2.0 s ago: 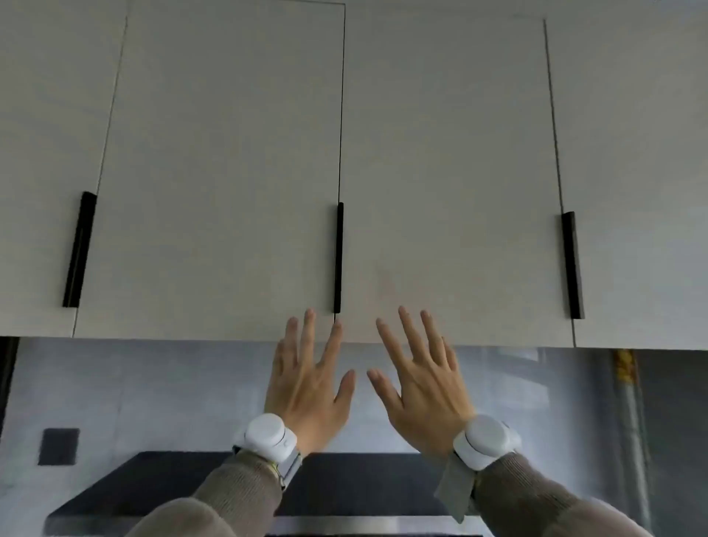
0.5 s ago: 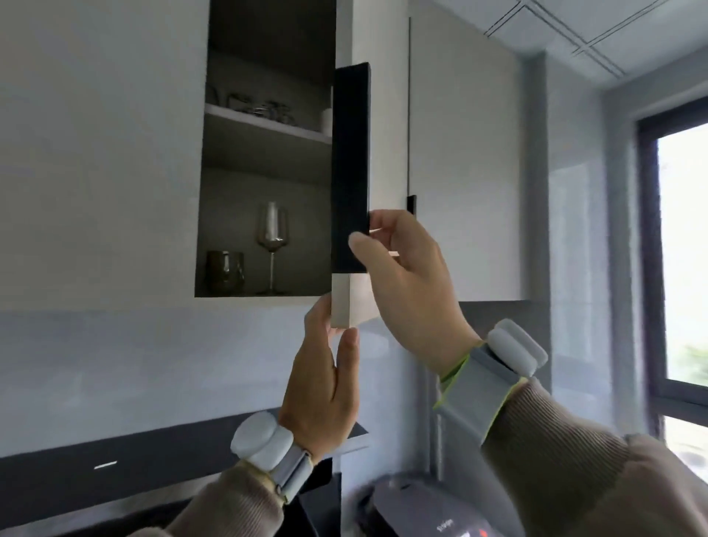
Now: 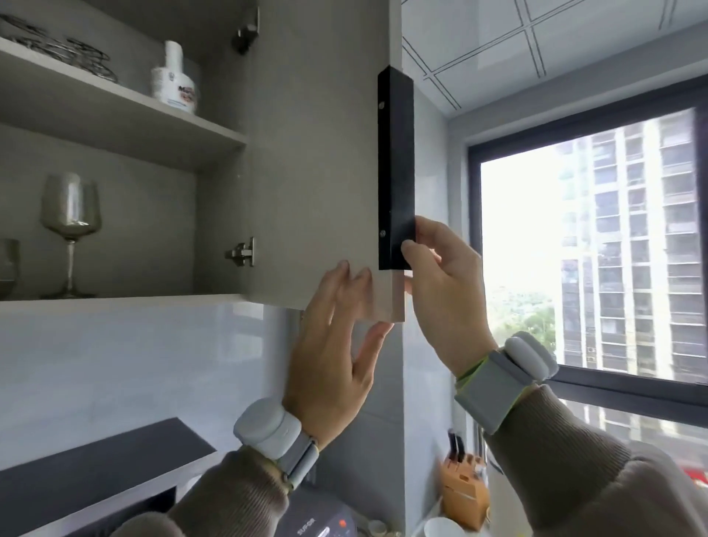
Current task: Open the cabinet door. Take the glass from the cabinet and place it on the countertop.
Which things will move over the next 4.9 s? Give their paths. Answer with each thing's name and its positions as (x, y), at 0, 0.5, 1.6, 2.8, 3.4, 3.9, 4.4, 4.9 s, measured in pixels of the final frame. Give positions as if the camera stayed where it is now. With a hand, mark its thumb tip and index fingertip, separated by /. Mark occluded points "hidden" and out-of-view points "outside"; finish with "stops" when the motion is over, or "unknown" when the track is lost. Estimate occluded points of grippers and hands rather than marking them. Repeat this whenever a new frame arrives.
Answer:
cabinet door with black handle: (321, 155) (365, 169) (209, 150) stops
left hand: (386, 320)/(365, 274) (458, 311)/(433, 274) (47, 287)/(47, 252) outside unknown
right hand: (412, 251)/(391, 233) (478, 258)/(455, 258) (115, 295)/(98, 270) outside unknown

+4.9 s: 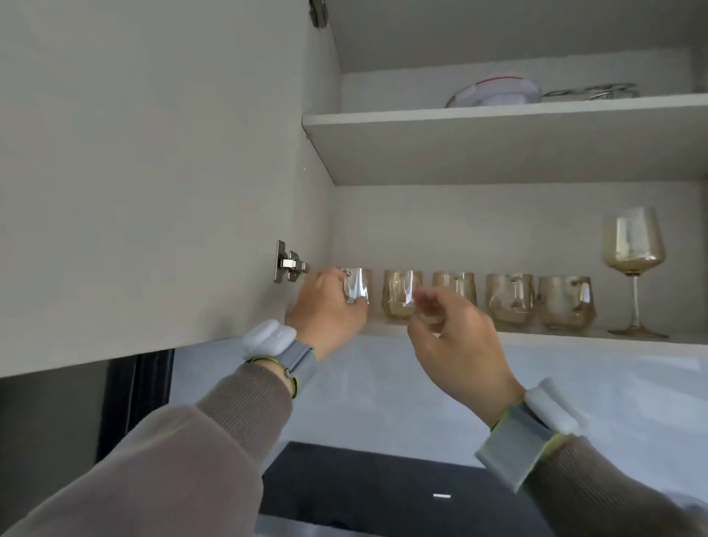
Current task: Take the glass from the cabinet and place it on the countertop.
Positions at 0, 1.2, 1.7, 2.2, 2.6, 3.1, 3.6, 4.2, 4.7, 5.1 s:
amber glass mug: (353, 290) (342, 288) (341, 285) (337, 269) (472, 297) hidden hidden hidden hidden hidden
amber glass mug: (403, 293) (396, 294) (397, 293) (425, 268) (619, 304) hidden hidden hidden hidden hidden
left hand: (368, 296)/(348, 286) (349, 289)/(346, 291) (363, 278)/(348, 287) (365, 273)/(336, 300) (503, 305)/(444, 354) unknown
right hand: (415, 318)/(411, 298) (386, 291)/(401, 292) (367, 287)/(393, 297) (408, 268)/(444, 296) (575, 306)/(703, 364) unknown

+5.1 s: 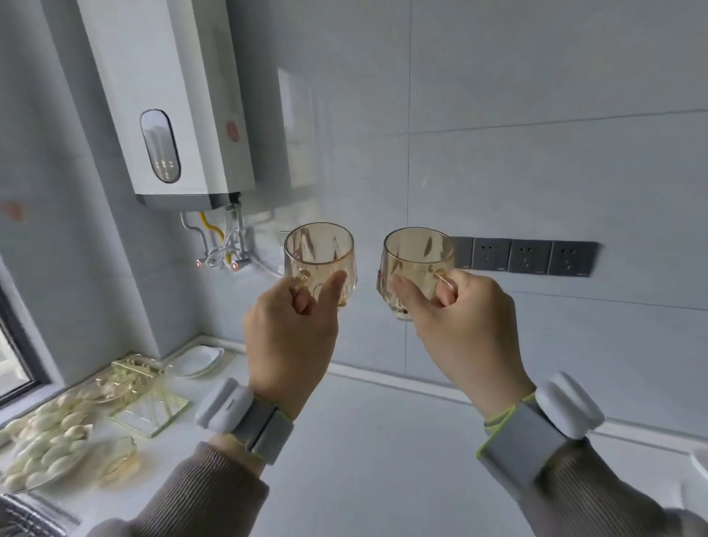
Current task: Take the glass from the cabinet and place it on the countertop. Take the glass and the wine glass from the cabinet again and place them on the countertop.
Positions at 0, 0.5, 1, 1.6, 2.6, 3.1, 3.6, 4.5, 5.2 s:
amber glass mug: (321, 262) (352, 294) (361, 345) (369, 374) (371, 374) (371, 375) (372, 379) (372, 379) hidden
amber glass mug: (417, 270) (413, 301) (403, 358) (400, 387) (401, 385) (400, 386) (392, 369) hidden hidden
left hand: (337, 273)/(290, 316) (360, 304)/(332, 322) (367, 358)/(349, 372) (368, 384)/(363, 406) (372, 386)/(368, 406) (364, 388)/(371, 396) (350, 380)/(355, 381) (146, 331)/(125, 306) unknown
right hand: (397, 281)/(457, 318) (401, 308)/(425, 329) (395, 365)/(406, 386) (389, 400)/(399, 409) (393, 398)/(395, 409) (396, 397)/(391, 408) (387, 381)/(385, 380) (180, 327)/(171, 297) unknown

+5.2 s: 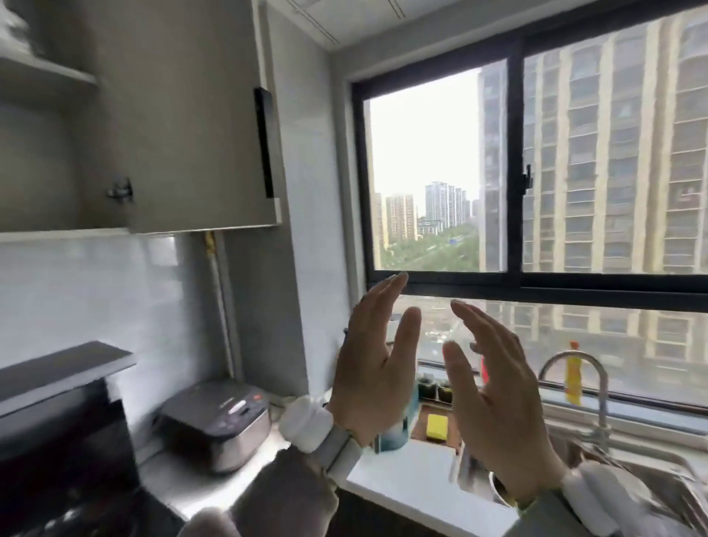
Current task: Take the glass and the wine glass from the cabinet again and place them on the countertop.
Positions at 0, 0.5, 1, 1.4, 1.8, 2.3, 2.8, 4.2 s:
left hand: (410, 309)/(406, 272) (5, 304)/(22, 267) outside outside outside outside outside outside
right hand: (451, 347)/(450, 301) (95, 337)/(106, 298) outside outside outside outside outside outside

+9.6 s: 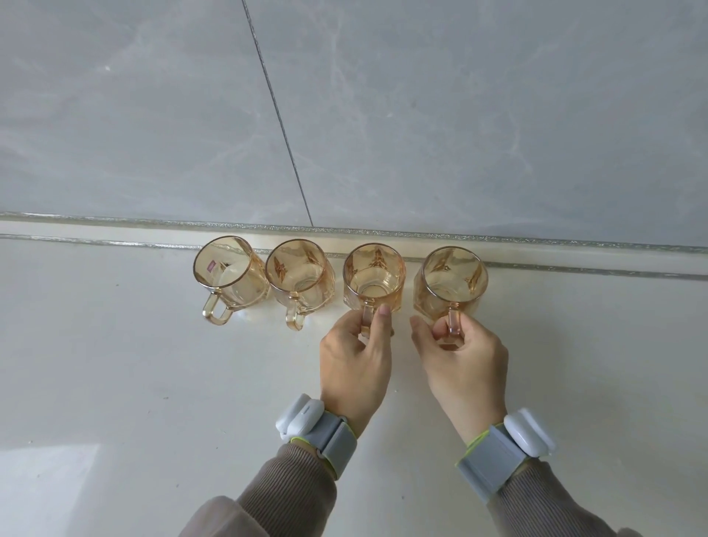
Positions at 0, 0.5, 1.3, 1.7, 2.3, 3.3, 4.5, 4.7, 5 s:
amber glass mug: (374, 277) (378, 291) (378, 291) hidden hidden hidden hidden hidden hidden
left hand: (380, 303)/(388, 336) (382, 336)/(374, 315) unknown
right hand: (415, 321)/(436, 346) (430, 350)/(470, 339) unknown

